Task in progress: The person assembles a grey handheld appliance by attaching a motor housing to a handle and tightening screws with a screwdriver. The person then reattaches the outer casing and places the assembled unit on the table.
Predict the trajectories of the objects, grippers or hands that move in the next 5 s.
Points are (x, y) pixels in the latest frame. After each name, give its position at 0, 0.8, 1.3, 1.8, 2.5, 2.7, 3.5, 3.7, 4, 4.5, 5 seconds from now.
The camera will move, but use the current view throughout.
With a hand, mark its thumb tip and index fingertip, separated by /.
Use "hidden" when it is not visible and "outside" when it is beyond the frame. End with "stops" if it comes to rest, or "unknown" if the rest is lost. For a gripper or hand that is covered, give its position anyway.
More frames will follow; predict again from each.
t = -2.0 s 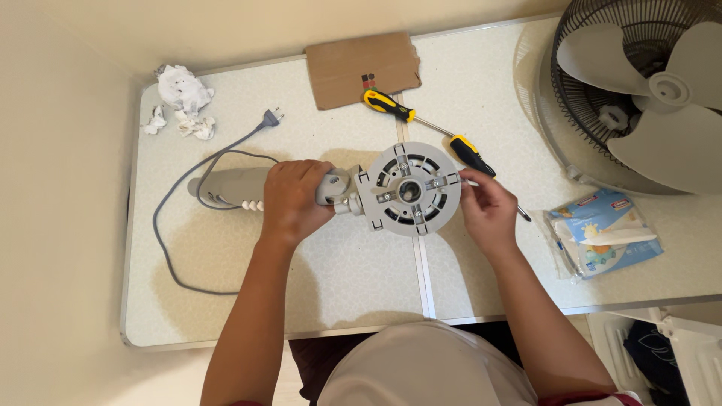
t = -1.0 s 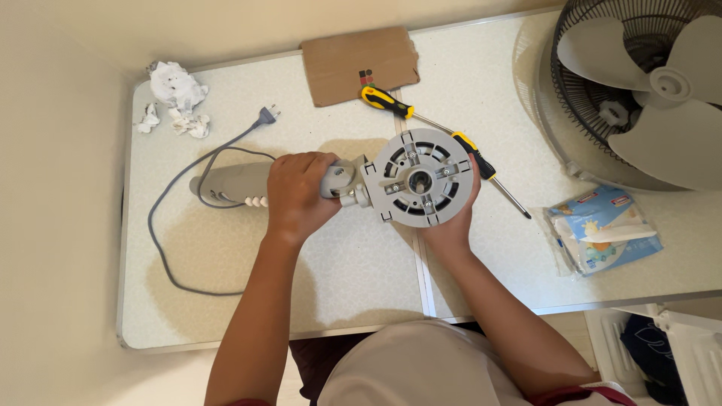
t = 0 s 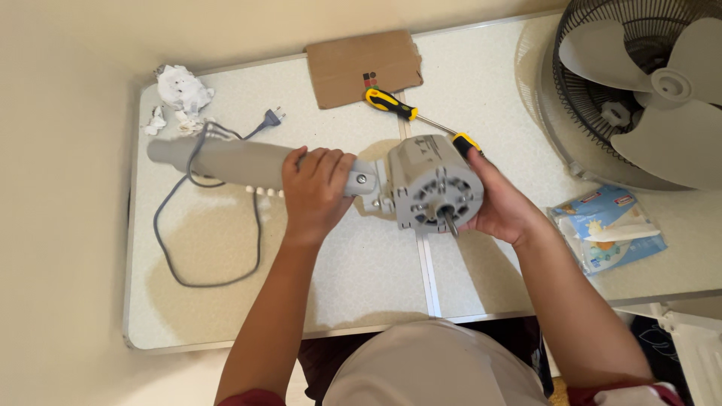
grey fan motor with neck and power cord: (377, 184) (379, 188) (381, 187) (378, 191) (381, 191) (379, 190) (395, 176) (410, 173) (408, 176) (400, 182) (392, 181)
left hand: (352, 177)/(350, 156) (359, 195)/(360, 163) (357, 201)/(364, 167) (360, 207)/(362, 168) (357, 209)/(352, 172) (356, 210)/(350, 167) (198, 172)/(174, 156) (197, 161)/(196, 145) (243, 150)/(233, 137) (263, 152)/(251, 140) (260, 173)/(237, 154)
right hand: (474, 150)/(437, 168) (444, 160)/(453, 133) (441, 166)/(465, 137) (437, 176)/(475, 130) (431, 164)/(472, 133) (430, 175)/(481, 120) (477, 181)/(519, 129) (496, 182)/(535, 130) (497, 188)/(539, 135) (475, 207)/(526, 142) (467, 212)/(515, 125)

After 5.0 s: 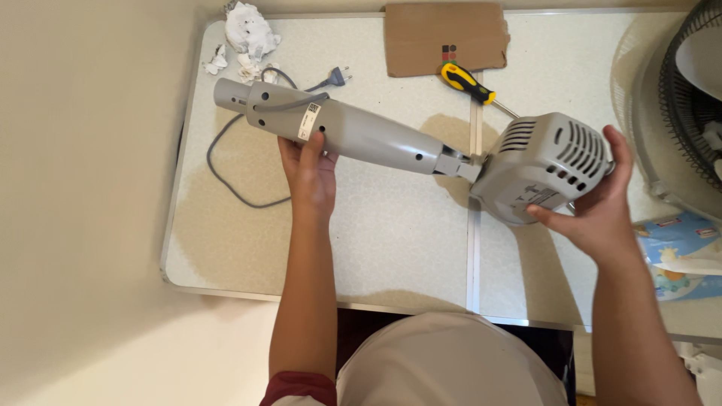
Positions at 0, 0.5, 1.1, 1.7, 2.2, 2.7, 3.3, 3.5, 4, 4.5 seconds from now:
grey fan motor with neck and power cord: (456, 164) (460, 156) (473, 153) (459, 161) (441, 167) (433, 169) stops
left hand: (318, 133)/(294, 109) (341, 143)/(289, 111) (363, 151)/(291, 116) (335, 152)/(292, 130) (313, 156)/(283, 137) (323, 162)/(287, 154) (361, 184)/(298, 158) (404, 191)/(385, 152) (424, 187)/(423, 158) (469, 219)/(458, 140)
right hand: (529, 210)/(609, 124) (541, 201)/(606, 117) (561, 190)/(618, 107) (546, 200)/(616, 120) (520, 216)/(587, 143) (507, 215)/(568, 136) (499, 216)/(546, 138) (497, 217)/(549, 135) (495, 212)/(554, 130) (492, 231)/(536, 148)

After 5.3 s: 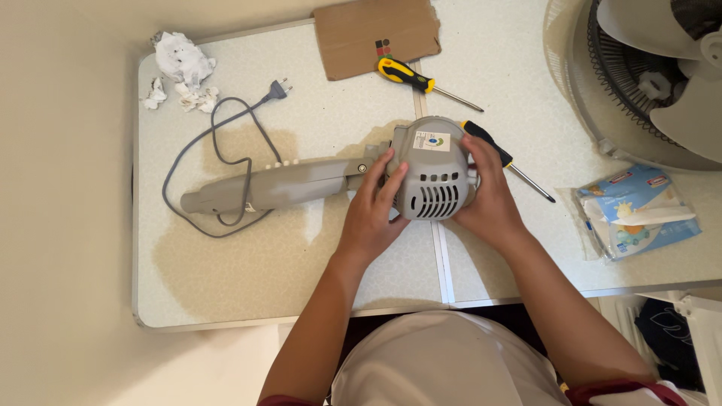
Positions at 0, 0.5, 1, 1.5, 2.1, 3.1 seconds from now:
grey fan motor with neck and power cord: (363, 171) (363, 170) (362, 171) (357, 158) (359, 167) (359, 167)
blue tissue pack: (637, 211) (637, 211) (637, 211) (637, 211) (602, 212) (595, 210)
white tissue sheet: (654, 214) (654, 214) (654, 214) (638, 212) (619, 209) (511, 206)
left hand: (416, 216)/(408, 163) (416, 213)/(388, 156) (422, 226)/(396, 165) (419, 204)/(387, 144) (518, 266)/(549, 241) (447, 260)/(454, 251)
right hand: (432, 205)/(458, 130) (451, 209)/(477, 134) (563, 187)/(585, 160) (618, 209)/(632, 193) (619, 210)/(649, 173) (486, 209)/(489, 185)

